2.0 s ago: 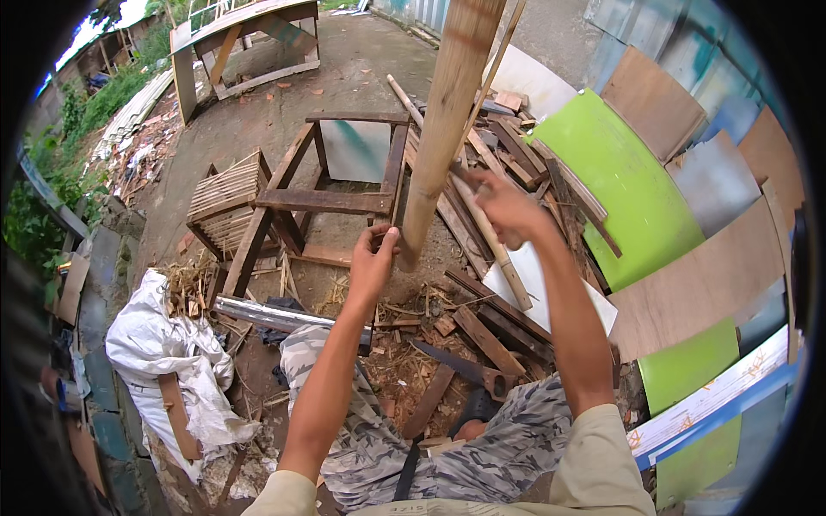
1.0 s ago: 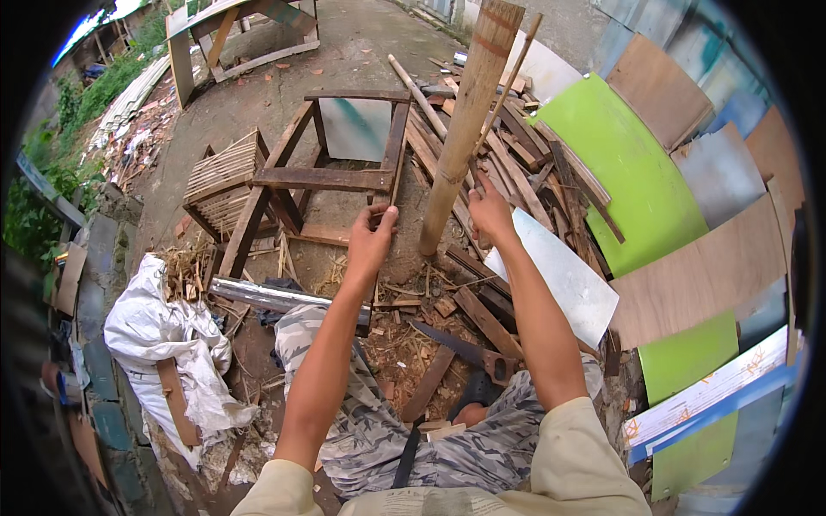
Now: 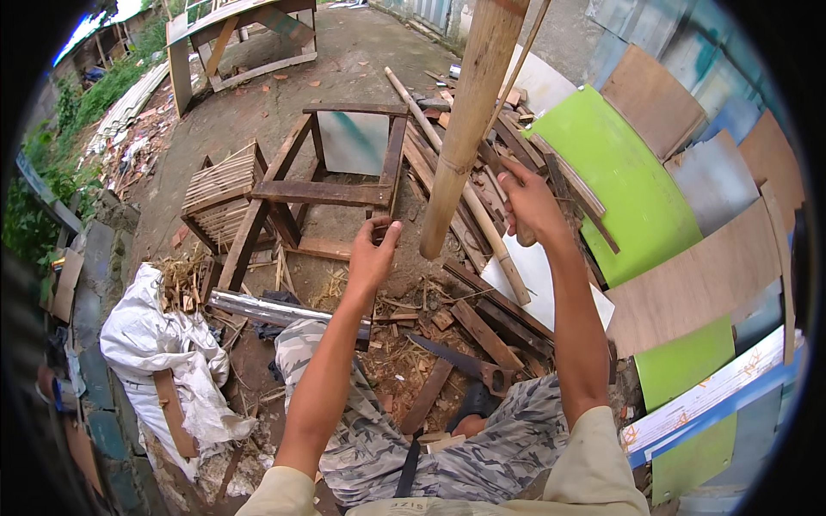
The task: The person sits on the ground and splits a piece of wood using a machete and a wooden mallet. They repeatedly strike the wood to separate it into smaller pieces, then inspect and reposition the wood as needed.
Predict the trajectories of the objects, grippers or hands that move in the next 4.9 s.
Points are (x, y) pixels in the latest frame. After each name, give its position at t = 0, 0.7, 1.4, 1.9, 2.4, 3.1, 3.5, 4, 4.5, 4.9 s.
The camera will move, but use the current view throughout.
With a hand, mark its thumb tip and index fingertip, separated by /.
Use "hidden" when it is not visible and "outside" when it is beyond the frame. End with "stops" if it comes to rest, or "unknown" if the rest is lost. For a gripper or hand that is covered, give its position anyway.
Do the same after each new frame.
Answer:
wide split bamboo piece: (467, 123) (421, 134) (474, 141) (479, 106) (458, 107) (471, 119) (471, 115) (452, 117) (453, 137) (452, 147)
machete with wooden handle: (493, 160) (447, 183) (480, 188) (520, 115) (479, 148) (487, 173) (480, 170) (484, 152) (456, 192) (448, 236)
left hand: (397, 225)/(390, 224) (416, 231)/(408, 230) (407, 229)/(400, 227) (389, 223)/(383, 222) (390, 217)/(384, 216) (394, 221)/(388, 220) (392, 217)/(387, 217) (382, 221)/(378, 221) (408, 236)/(399, 235) (442, 251)/(437, 265)
right hand: (502, 176)/(502, 163) (453, 198)/(454, 183) (484, 203)/(486, 191) (532, 134)/(531, 122) (486, 170)/(488, 155) (496, 187)/(495, 175) (482, 188)/(486, 171) (505, 169)/(501, 159) (454, 205)/(461, 193) (437, 255)/(452, 246)

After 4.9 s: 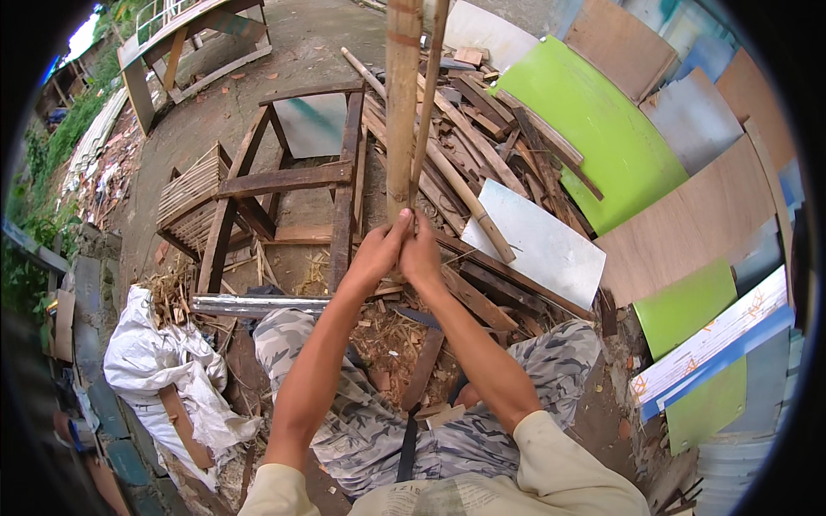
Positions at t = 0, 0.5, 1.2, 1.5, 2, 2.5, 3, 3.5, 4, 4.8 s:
wide split bamboo piece: (403, 110) (343, 143) (395, 157) (414, 151) (418, 153) (398, 159) (397, 139) (424, 133) (429, 136) (457, 146)
machete with wooden handle: (413, 200) (367, 219) (396, 199) (410, 191) (412, 188) (388, 197) (384, 200) (385, 220) (397, 220) (402, 230)
brown wooden block mallet: (478, 301) (478, 301) (478, 301) (478, 301) (477, 300) (459, 298) (495, 217) (465, 210) (581, 73) (492, 200)
left hand: (406, 215)/(407, 231) (361, 236)/(366, 249) (384, 219)/(382, 240) (397, 207)/(391, 230) (401, 205)/(395, 227) (382, 226)/(367, 225) (371, 236)/(356, 228) (362, 247)/(365, 231) (359, 253)/(365, 237) (374, 256)/(381, 243)
right hand: (404, 221)/(420, 210) (391, 277)/(394, 254) (510, 364)/(517, 364) (511, 337)/(513, 338) (490, 323)/(501, 327) (462, 321)/(468, 324) (504, 276)/(508, 259) (480, 251)/(486, 231) (538, 166)/(559, 145) (494, 252)/(504, 229)

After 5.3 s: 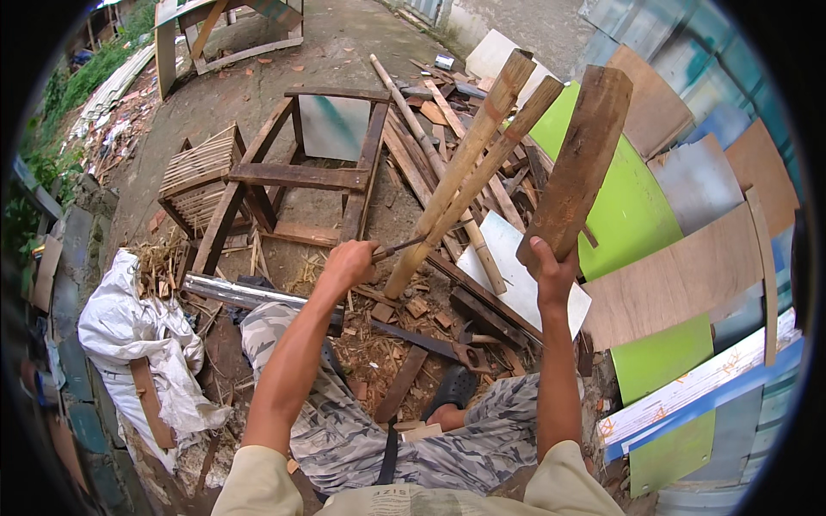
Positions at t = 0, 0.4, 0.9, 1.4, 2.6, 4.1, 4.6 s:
wide split bamboo piece: (462, 165) (478, 174) (466, 165) (461, 194) (476, 181) (441, 155) (412, 148)
machete with wooden handle: (403, 246) (411, 250) (408, 247) (415, 254) (414, 258) (402, 266) (421, 301)
brown wooden block mallet: (577, 168) (493, 259) (555, 198) (514, 193) (480, 265) (534, 393) hidden
thin bamboo strip: hidden hidden hidden hidden hidden (465, 157) (444, 136)
left hand: (368, 267)/(375, 255) (379, 271)/(383, 260) (378, 268)/(382, 257) (383, 273)/(387, 268) (384, 281)/(387, 275) (410, 272)/(395, 287) (424, 278)/(429, 300)
right hand: (536, 239)/(549, 223) (488, 311)/(498, 291) (505, 297)/(521, 270) (497, 284)/(507, 260) (476, 306)/(480, 289) (528, 378)/(518, 387) (443, 318)/(448, 310)

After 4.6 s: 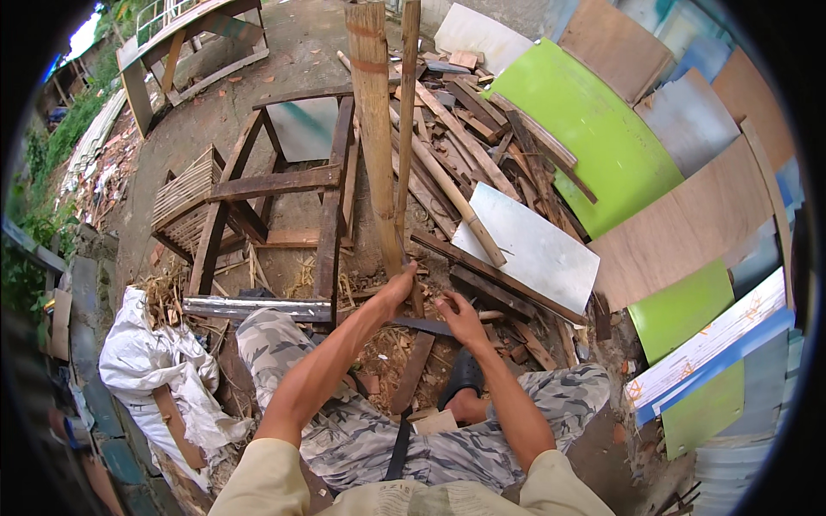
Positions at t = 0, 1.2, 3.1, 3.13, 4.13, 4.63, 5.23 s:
wide split bamboo piece: (377, 135) (381, 131) (352, 141) (342, 141) (310, 171) (278, 163) (279, 182)
machete with wooden handle: (414, 286) (408, 273) (457, 290) (453, 290) (461, 283) (468, 307) (475, 265)
thin bamboo strip: (407, 116) (419, 110) (516, 246) (513, 246) (509, 276) (506, 273) (491, 242)
left hand: (413, 263)/(423, 284) (351, 105)/(376, 105) (312, 118)/(347, 115) (303, 120)/(337, 116) (250, 152)/(279, 135) (230, 158)/(256, 135) (246, 176)/(265, 159)
right hand: (437, 301)/(444, 291) (395, 287)/(408, 297) (452, 321)/(455, 329) (451, 323)/(455, 331) (467, 320)/(471, 322) (466, 327)/(475, 333) (474, 282)/(480, 296)

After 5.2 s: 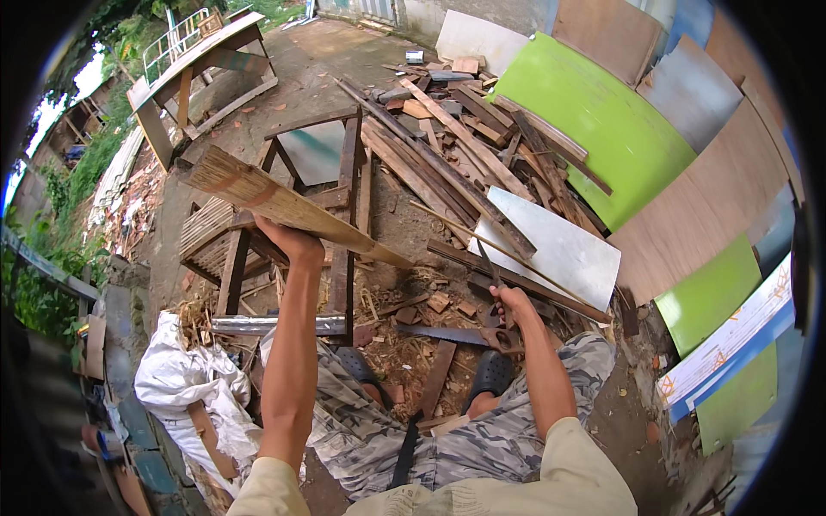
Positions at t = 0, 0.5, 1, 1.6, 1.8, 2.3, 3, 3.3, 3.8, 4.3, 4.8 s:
wide split bamboo piece: (287, 209) (320, 208) (357, 226) (417, 273) (423, 247) (414, 262) (422, 281) (422, 293) (431, 292) (404, 284) (430, 268)
machete with wooden handle: (490, 271) (498, 264) (469, 200) (493, 193) (523, 176) (497, 218) (522, 239) (523, 248) (531, 238) (491, 225) (530, 223)
thin bamboo strip: (490, 248) (499, 310) stops
left hand: (255, 206)/(272, 189) (299, 205)/(311, 190) (337, 213)/(351, 214) (371, 236)/(387, 252) (373, 208)/(384, 223) (378, 232)/(391, 246) (374, 234)/(385, 246) (415, 279)/(444, 282) (424, 285)/(457, 283) (396, 279)/(426, 274) (420, 258)/(443, 257)
right hand: (491, 288)/(498, 301) (506, 288)/(521, 299) (464, 264)/(469, 272) (453, 259)/(444, 256) (468, 252)/(465, 247) (438, 287)/(451, 281) (453, 320)/(467, 307) (458, 340)/(472, 331) (466, 340)/(480, 329) (435, 329)/(449, 322) (469, 307)/(481, 299)

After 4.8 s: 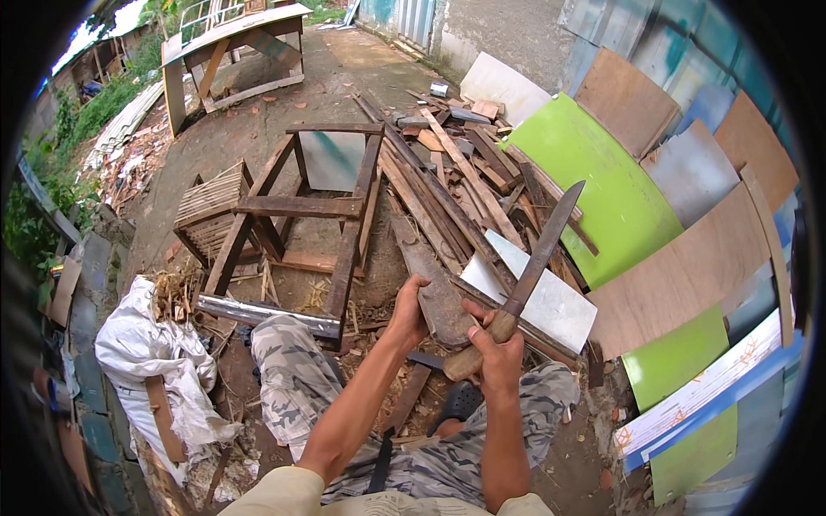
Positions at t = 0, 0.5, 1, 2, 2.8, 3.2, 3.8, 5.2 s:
wide split bamboo piece: (435, 290) (431, 268) (426, 263) (424, 264) (434, 256) (434, 255) (431, 255) (421, 252)
machete with wooden handle: (536, 264) (529, 224) (479, 269) (432, 255) (460, 248) (450, 248) (450, 246) (423, 248)
left hand: (425, 280)/(443, 283) (407, 271)/(415, 243) (417, 276)/(413, 268) (412, 263)/(406, 262) (421, 255)/(416, 252) (422, 254)/(417, 250) (419, 253)/(414, 249) (406, 249)/(411, 242)
right hand: (470, 329)/(482, 324) (458, 272)/(462, 271) (445, 371)/(453, 367) (425, 353)/(438, 344) (438, 353)/(447, 355) (436, 346)/(447, 348) (435, 350)/(443, 350) (426, 337)/(439, 331)

